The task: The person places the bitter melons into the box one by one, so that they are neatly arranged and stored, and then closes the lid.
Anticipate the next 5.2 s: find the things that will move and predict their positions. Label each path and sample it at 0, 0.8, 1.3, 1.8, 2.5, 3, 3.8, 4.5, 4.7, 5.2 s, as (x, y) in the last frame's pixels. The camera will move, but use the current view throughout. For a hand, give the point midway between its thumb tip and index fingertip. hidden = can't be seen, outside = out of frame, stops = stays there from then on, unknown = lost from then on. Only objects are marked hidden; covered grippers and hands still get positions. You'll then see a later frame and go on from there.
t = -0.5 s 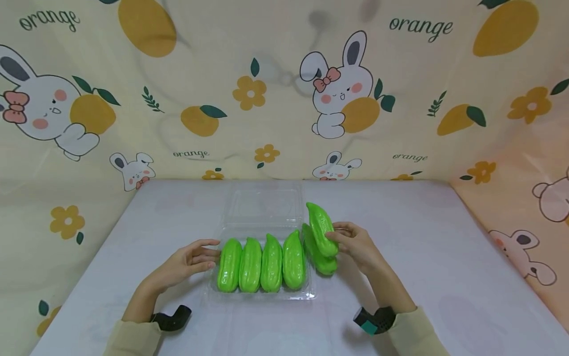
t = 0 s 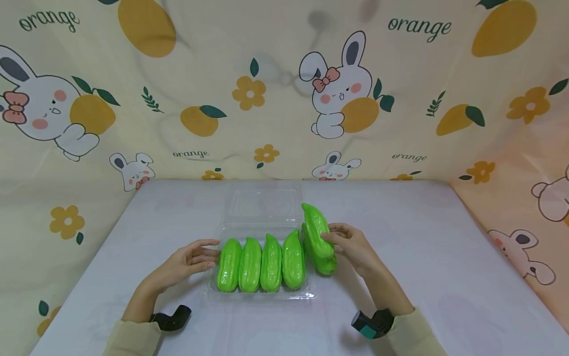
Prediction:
green bitter melon: (317, 232) (308, 236) (304, 240) (293, 245) (283, 250) stops
right hand: (329, 231) (321, 236) (315, 240) (305, 244) (294, 246) (291, 250) (301, 249) (320, 239) (326, 236) (331, 236)

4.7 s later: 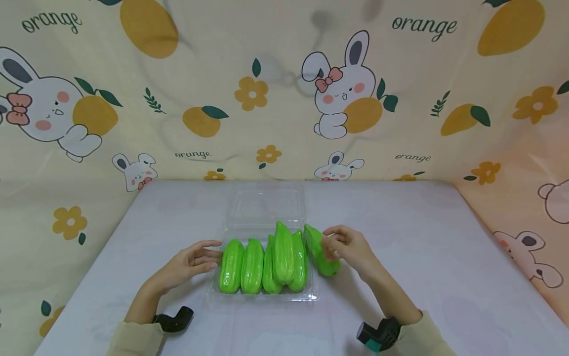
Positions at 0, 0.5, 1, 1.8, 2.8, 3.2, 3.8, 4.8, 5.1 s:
green bitter melon: (284, 254) (284, 254) (284, 254) (284, 254) (284, 254) (284, 254) (286, 254) (295, 255) (301, 256)
green bitter melon: (321, 251) (321, 251) (321, 251) (320, 250) (321, 251) (323, 250) (330, 250) (339, 248) (340, 246)
clear plastic box with hinged lid: (265, 247) (265, 247) (265, 247) (265, 247) (265, 247) (265, 247) (267, 247) (274, 248) (278, 248)
left hand: (224, 254) (224, 254) (224, 253) (224, 253) (223, 253) (224, 253) (226, 253) (234, 255) (239, 256)
right hand: (328, 237) (334, 238) (337, 238) (330, 241) (327, 244) (330, 243) (339, 242) (348, 238) (350, 237)

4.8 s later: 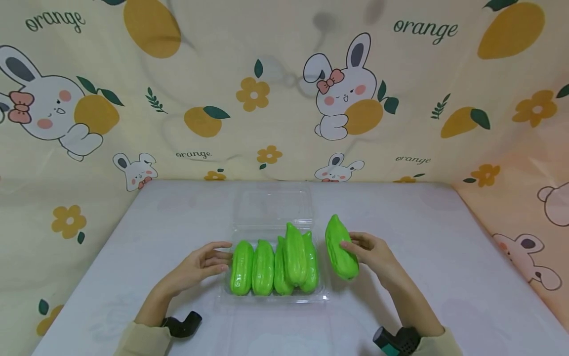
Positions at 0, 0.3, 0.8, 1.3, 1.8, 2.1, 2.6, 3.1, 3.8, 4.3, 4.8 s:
green bitter melon: (295, 255) (301, 257) (312, 258) (308, 265) stops
green bitter melon: (341, 248) (342, 246) (341, 245) (338, 246) (332, 250) (329, 249) (323, 248) (317, 247) (307, 246) (297, 247) (290, 249)
clear plastic box with hinged lid: (274, 248) (278, 249) (286, 250) stops
left hand: (235, 256) (239, 256) (248, 258) stops
right hand: (349, 239) (350, 237) (350, 236) (347, 237) (342, 239) (338, 237) (333, 237) (328, 236) (318, 234) (309, 236) (301, 238)

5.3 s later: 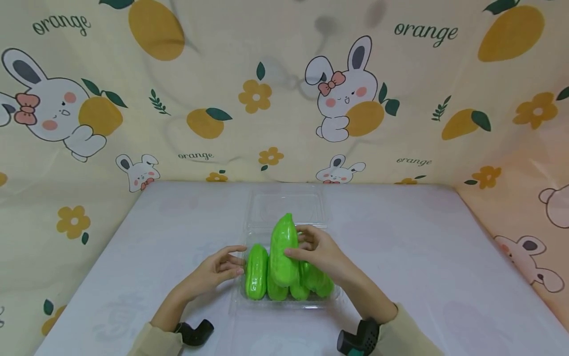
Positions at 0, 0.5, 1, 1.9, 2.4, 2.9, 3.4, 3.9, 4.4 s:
green bitter melon: (284, 251) (278, 251) (271, 254) (263, 257) (261, 261) stops
left hand: (250, 259) (250, 259) (250, 259) (250, 259) (250, 258) (250, 258) (246, 251) (245, 233) (249, 226)
right hand: (294, 239) (288, 240) (279, 244) (271, 248) (269, 248) (272, 246) (295, 233) (318, 220) (335, 215)

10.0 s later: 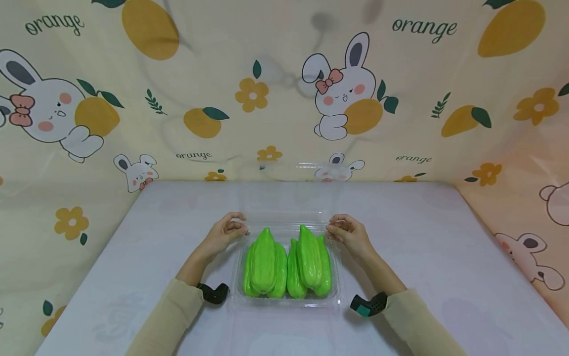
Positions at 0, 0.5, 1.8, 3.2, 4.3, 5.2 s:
clear plastic box with hinged lid: (287, 247) (287, 251) (287, 260) (286, 261) stops
left hand: (251, 224) (251, 226) (250, 227) (245, 225) (240, 236) (242, 243)
right hand: (333, 225) (332, 227) (345, 227) (348, 246) (348, 253) (349, 278)

